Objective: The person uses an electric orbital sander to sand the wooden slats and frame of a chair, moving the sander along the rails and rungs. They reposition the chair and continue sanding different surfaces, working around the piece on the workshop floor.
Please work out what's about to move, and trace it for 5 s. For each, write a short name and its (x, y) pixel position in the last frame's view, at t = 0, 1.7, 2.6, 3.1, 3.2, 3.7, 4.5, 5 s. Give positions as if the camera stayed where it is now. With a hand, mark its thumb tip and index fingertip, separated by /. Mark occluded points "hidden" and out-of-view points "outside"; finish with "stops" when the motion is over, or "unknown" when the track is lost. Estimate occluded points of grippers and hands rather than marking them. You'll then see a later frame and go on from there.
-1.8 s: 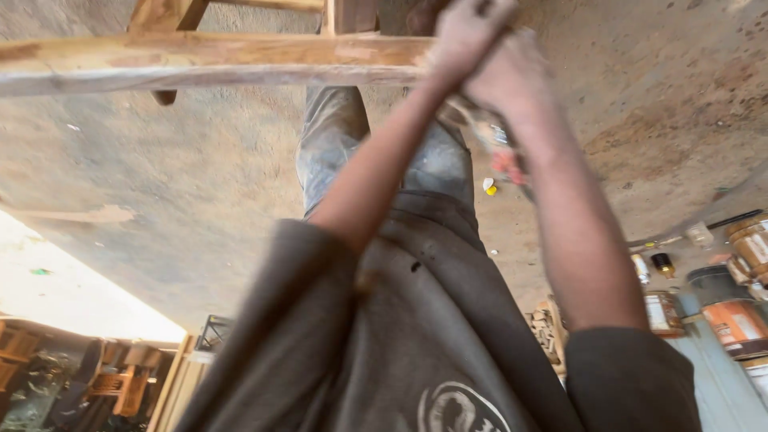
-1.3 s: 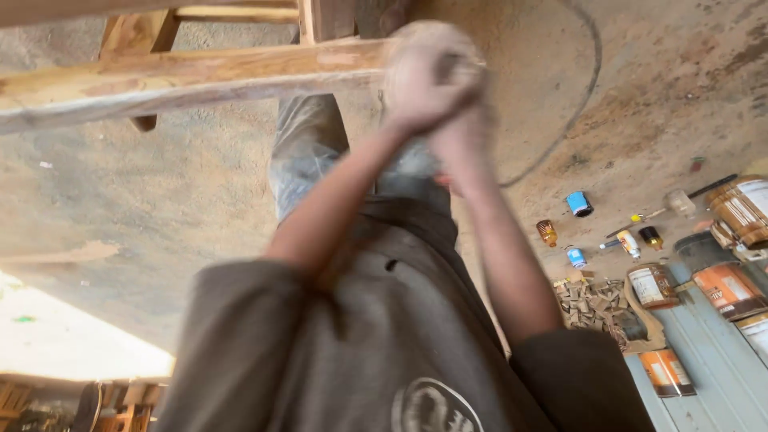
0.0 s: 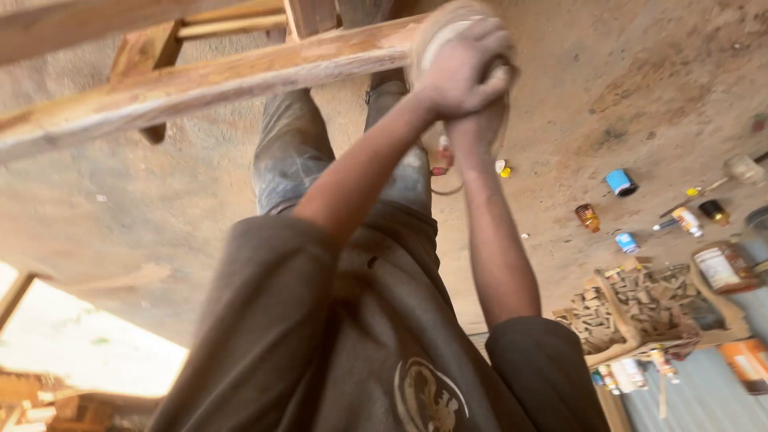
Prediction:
orbital sander: (456, 58) (335, 86) (470, 59) (214, 116) (209, 123) (474, 71) (121, 89) (445, 44)
right hand: (450, 74)/(479, 51) (328, 64)/(337, 40) (468, 77)/(494, 62) (237, 134)/(247, 106) (240, 140)/(248, 113) (463, 72)/(482, 57) (127, 116)/(132, 65) (447, 28)/(458, 19)

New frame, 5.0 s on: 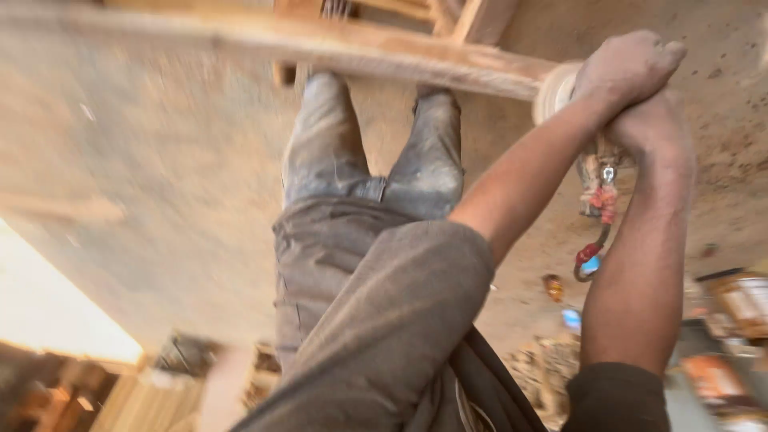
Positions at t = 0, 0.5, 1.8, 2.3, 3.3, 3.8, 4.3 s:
orbital sander: (582, 106) (248, 51) (184, 46) (461, 84) (466, 96) (260, 70) (449, 95)
left hand: (694, 41)/(676, 50) outside (183, 65)/(197, 64) (534, 76)/(524, 68) outside unknown
right hand: (594, 94)/(601, 90) (241, 19)/outside (202, 76)/(224, 39) (466, 90)/(494, 72) (447, 58)/(468, 48) (269, 62)/(285, 20) (438, 104)/(469, 88)

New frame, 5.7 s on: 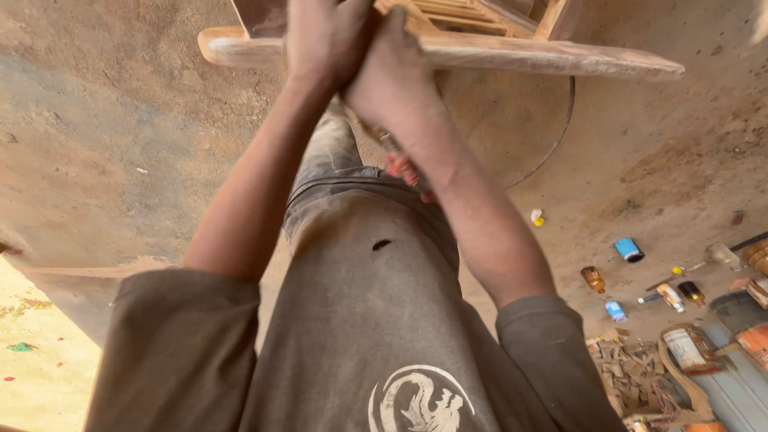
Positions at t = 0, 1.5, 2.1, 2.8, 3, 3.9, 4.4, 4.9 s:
orbital sander: (358, 78) (463, 78) (305, 45) (307, 27) (437, 43) (414, 79) (605, 84) (505, 72)
right hand: (353, 81)/(365, 36) (456, 96)/(478, 77) (304, 82)/(331, 40) (309, 67)/(341, 25) (416, 81)/(443, 47) (393, 107)/(429, 84) (574, 99)/(605, 97) (480, 101)/(512, 84)

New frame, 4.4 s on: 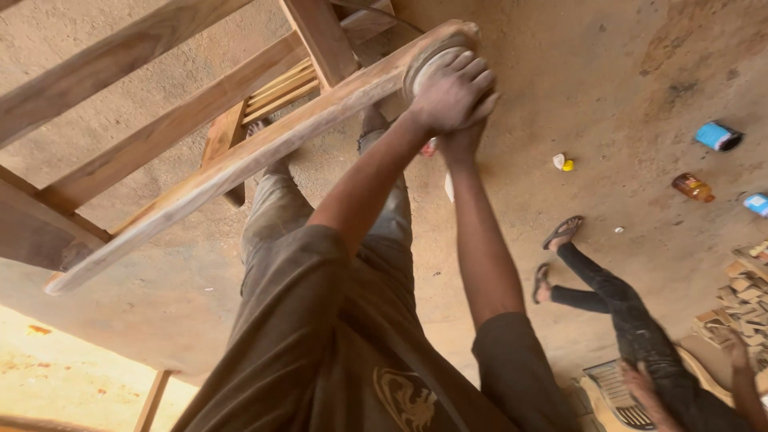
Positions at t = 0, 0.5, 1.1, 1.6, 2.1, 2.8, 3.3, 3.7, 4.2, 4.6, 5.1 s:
orbital sander: (439, 72) (321, 134) (468, 48) (323, 114) (375, 112) (363, 88) (361, 105) (449, 80) (409, 100) (385, 76) (377, 108)
left hand: (505, 94)/(493, 78) (353, 161)/(345, 149) (517, 54)/(511, 30) (327, 63)/(321, 66) (328, 41)/(334, 46) (390, 88)/(386, 81) (387, 120)/(384, 100) (501, 108)/(495, 91) (462, 123)/(465, 100) (404, 58)/(399, 51) (377, 26)/(379, 32)
right hand: (435, 92)/(463, 72) (327, 162)/(345, 132) (463, 72)/(481, 46) (327, 116)/(325, 87) (372, 96)/(372, 83) (370, 115)/(381, 79) (360, 141)/(373, 105) (426, 127)/(440, 106) (407, 125)/(416, 105) (382, 79)/(393, 66) (363, 87)/(371, 67)

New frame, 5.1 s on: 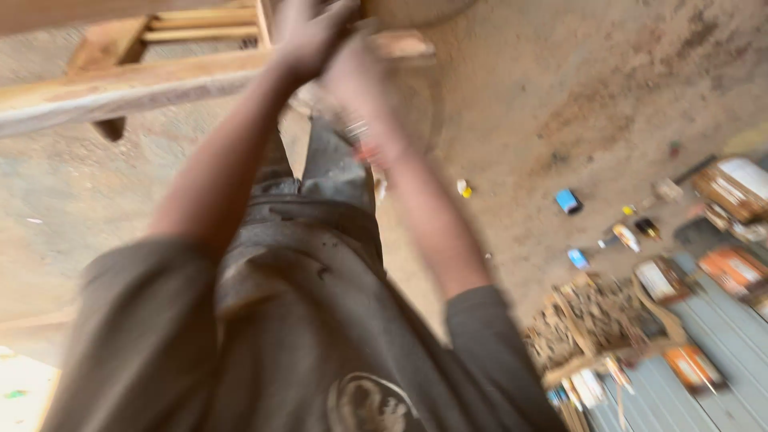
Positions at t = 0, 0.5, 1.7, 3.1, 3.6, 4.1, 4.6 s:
orbital sander: (326, 86) (239, 86) (29, 115) (85, 122) (351, 61) outside (416, 69)
left hand: (352, 3)/(352, 10) outside outside/(4, 115) (101, 150)/(95, 140) (397, 69)/(396, 40) outside (478, 66)/(471, 41)
right hand: (317, 58)/(332, 41) (219, 56)/(223, 27) (34, 122)/(36, 88) (122, 147)/(125, 115) (363, 62)/(389, 46) (27, 128)/(37, 84) (424, 84)/(452, 47)

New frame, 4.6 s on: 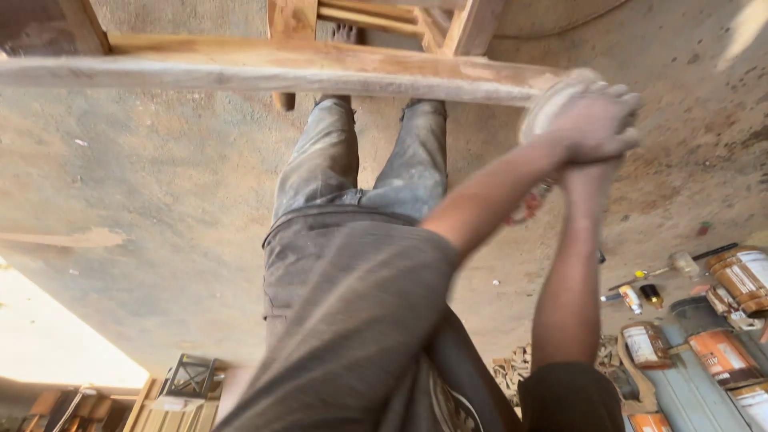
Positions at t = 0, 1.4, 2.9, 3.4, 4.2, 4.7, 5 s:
orbital sander: (566, 114) (406, 109) (528, 104) (450, 104) (353, 57) (581, 103) (576, 116)
left hand: (649, 134)/(642, 107) (435, 17)/(425, 29) (573, 135)/(574, 114) (463, 133)/(469, 110) (361, 65)/(359, 57) (644, 119)/(637, 99) (633, 148)/(629, 126)
right hand: (562, 127)/(602, 102) (407, 77)/(407, 68) (514, 135)/(536, 119) (431, 143)/(449, 116) (327, 83)/(352, 51) (567, 120)/(602, 100) (561, 140)/(594, 121)

